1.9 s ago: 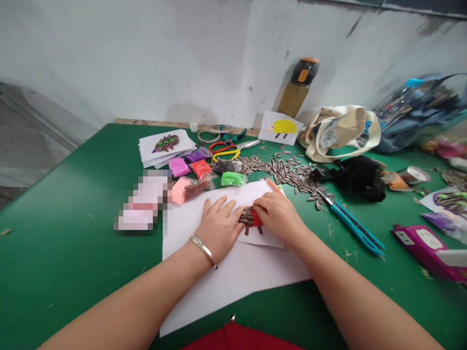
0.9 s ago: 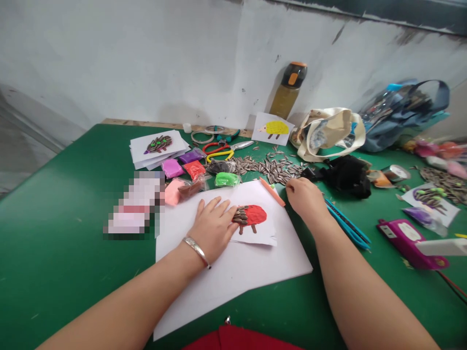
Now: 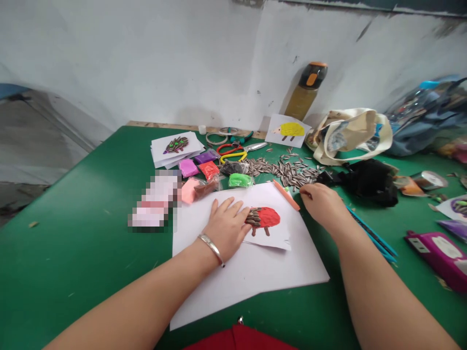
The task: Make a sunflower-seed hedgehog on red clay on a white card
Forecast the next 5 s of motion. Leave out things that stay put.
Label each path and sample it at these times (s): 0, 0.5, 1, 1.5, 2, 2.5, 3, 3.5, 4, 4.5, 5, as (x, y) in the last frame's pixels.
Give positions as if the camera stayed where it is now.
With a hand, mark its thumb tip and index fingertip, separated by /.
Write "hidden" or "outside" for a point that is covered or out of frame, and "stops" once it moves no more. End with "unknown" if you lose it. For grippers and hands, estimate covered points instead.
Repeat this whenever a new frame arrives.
striped sunflower seed: hidden hidden hidden (302, 191) (262, 208) (258, 209) (256, 210) (260, 209) (260, 209) hidden hidden
right hand: (307, 194)/(300, 195) (319, 194)/(311, 193) (303, 196)/(298, 197) (302, 193)/(296, 193) (273, 210)/(265, 213) (267, 210)/(263, 216) (264, 210)/(262, 216) (268, 208)/(268, 217) (267, 210)/(268, 221) (316, 212)/(310, 211) (336, 221)/(332, 219)

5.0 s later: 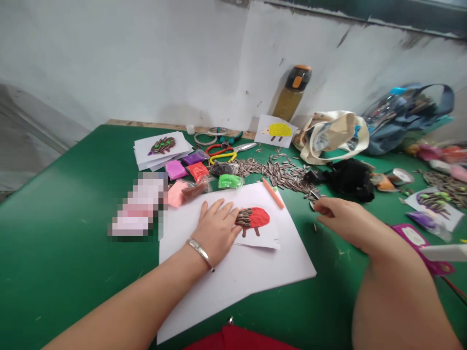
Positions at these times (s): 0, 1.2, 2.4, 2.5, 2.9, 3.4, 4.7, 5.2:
striped sunflower seed: (315, 227) (291, 201) (266, 208) (267, 206) (263, 208) (251, 212) stops
right hand: (321, 218)/(317, 217) (294, 203)/(286, 202) (264, 201)/(262, 209) (265, 201)/(261, 207) (264, 203)/(258, 207) (258, 209)/(250, 206) (256, 213)/(250, 218) (254, 214)/(250, 222)

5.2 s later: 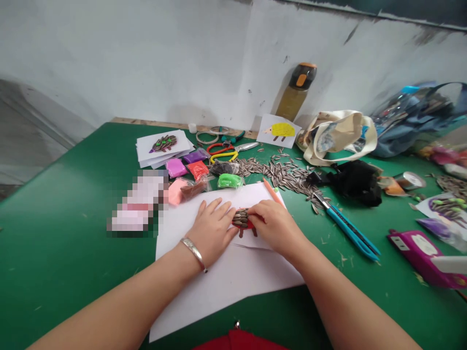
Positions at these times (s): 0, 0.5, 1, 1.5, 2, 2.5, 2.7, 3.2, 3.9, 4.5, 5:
right hand: (253, 214)/(249, 222) (252, 215)/(248, 223) (258, 214)/(257, 225) (259, 215)/(258, 226) (255, 215)/(257, 227) (262, 213)/(260, 222) (276, 199)/(270, 204) (286, 190)/(278, 193) (291, 195)/(285, 196) (290, 198)/(286, 197) (278, 202)/(274, 202)

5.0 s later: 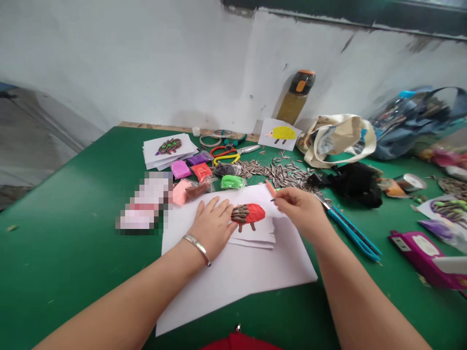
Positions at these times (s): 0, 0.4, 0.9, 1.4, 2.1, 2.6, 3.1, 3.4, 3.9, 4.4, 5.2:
striped sunflower seed: (273, 200) (250, 213) (249, 212) (246, 215) (245, 215) (244, 214) (245, 214) (247, 214) (246, 214) (247, 214) hidden
right hand: (279, 202)/(275, 202) (258, 213)/(250, 215) (255, 211)/(247, 218) (252, 215)/(243, 217) (252, 213)/(248, 219) (251, 214)/(248, 222) (251, 212)/(249, 218) (254, 212)/(253, 221) (252, 213)/(251, 220) (252, 214)/(250, 220) (288, 200)/(286, 209)

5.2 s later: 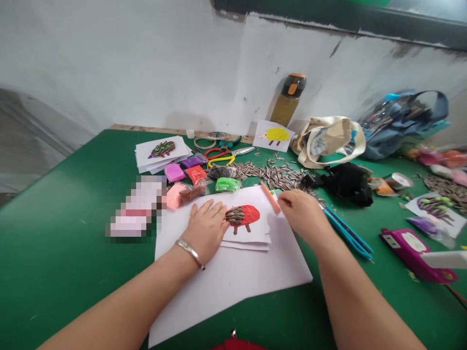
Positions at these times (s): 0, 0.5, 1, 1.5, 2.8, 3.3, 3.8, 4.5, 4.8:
striped sunflower seed: hidden hidden (303, 200) (304, 201) (272, 196) (238, 219) (236, 222) (237, 222) (243, 214)
left hand: (225, 220)/(228, 209) (215, 213)/(222, 208) (216, 214)/(223, 211) (216, 213)/(222, 209) (229, 219)/(234, 216) (241, 230)/(244, 235) (242, 233)/(239, 247) (235, 223)/(237, 234) (228, 213)/(229, 223)
right hand: (283, 202)/(281, 210) (307, 207)/(304, 209) (309, 206)/(307, 208) (310, 206)/(305, 205) (276, 199)/(275, 203) (240, 220)/(242, 227) (239, 220)/(241, 231) (244, 225)/(236, 229) (254, 215)/(247, 218)

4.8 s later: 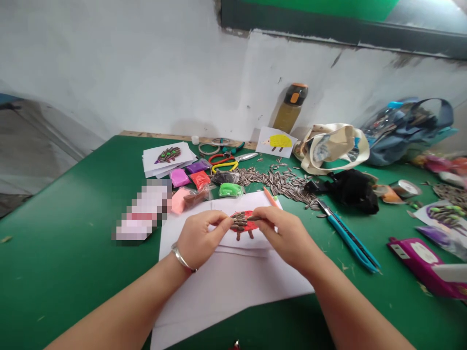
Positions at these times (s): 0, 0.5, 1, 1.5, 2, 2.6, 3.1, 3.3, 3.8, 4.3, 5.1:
left hand: (232, 219)/(233, 228) (237, 227)/(238, 215) (236, 229)/(241, 219) (235, 228)/(241, 225) (234, 227)/(241, 224) (234, 227)/(239, 227) (234, 227)/(239, 225) (234, 227)/(239, 223) (234, 228)/(238, 225) (234, 227)/(240, 222) (234, 227)/(240, 221)
right hand: (258, 221)/(251, 224) (259, 226)/(253, 231) (255, 228)/(249, 231) (252, 228)/(244, 233) (250, 228)/(243, 231) (256, 226)/(254, 234) (254, 225)/(250, 233) (253, 226)/(250, 233) (255, 225)/(255, 235) (253, 225)/(250, 233) (251, 227)/(247, 234)

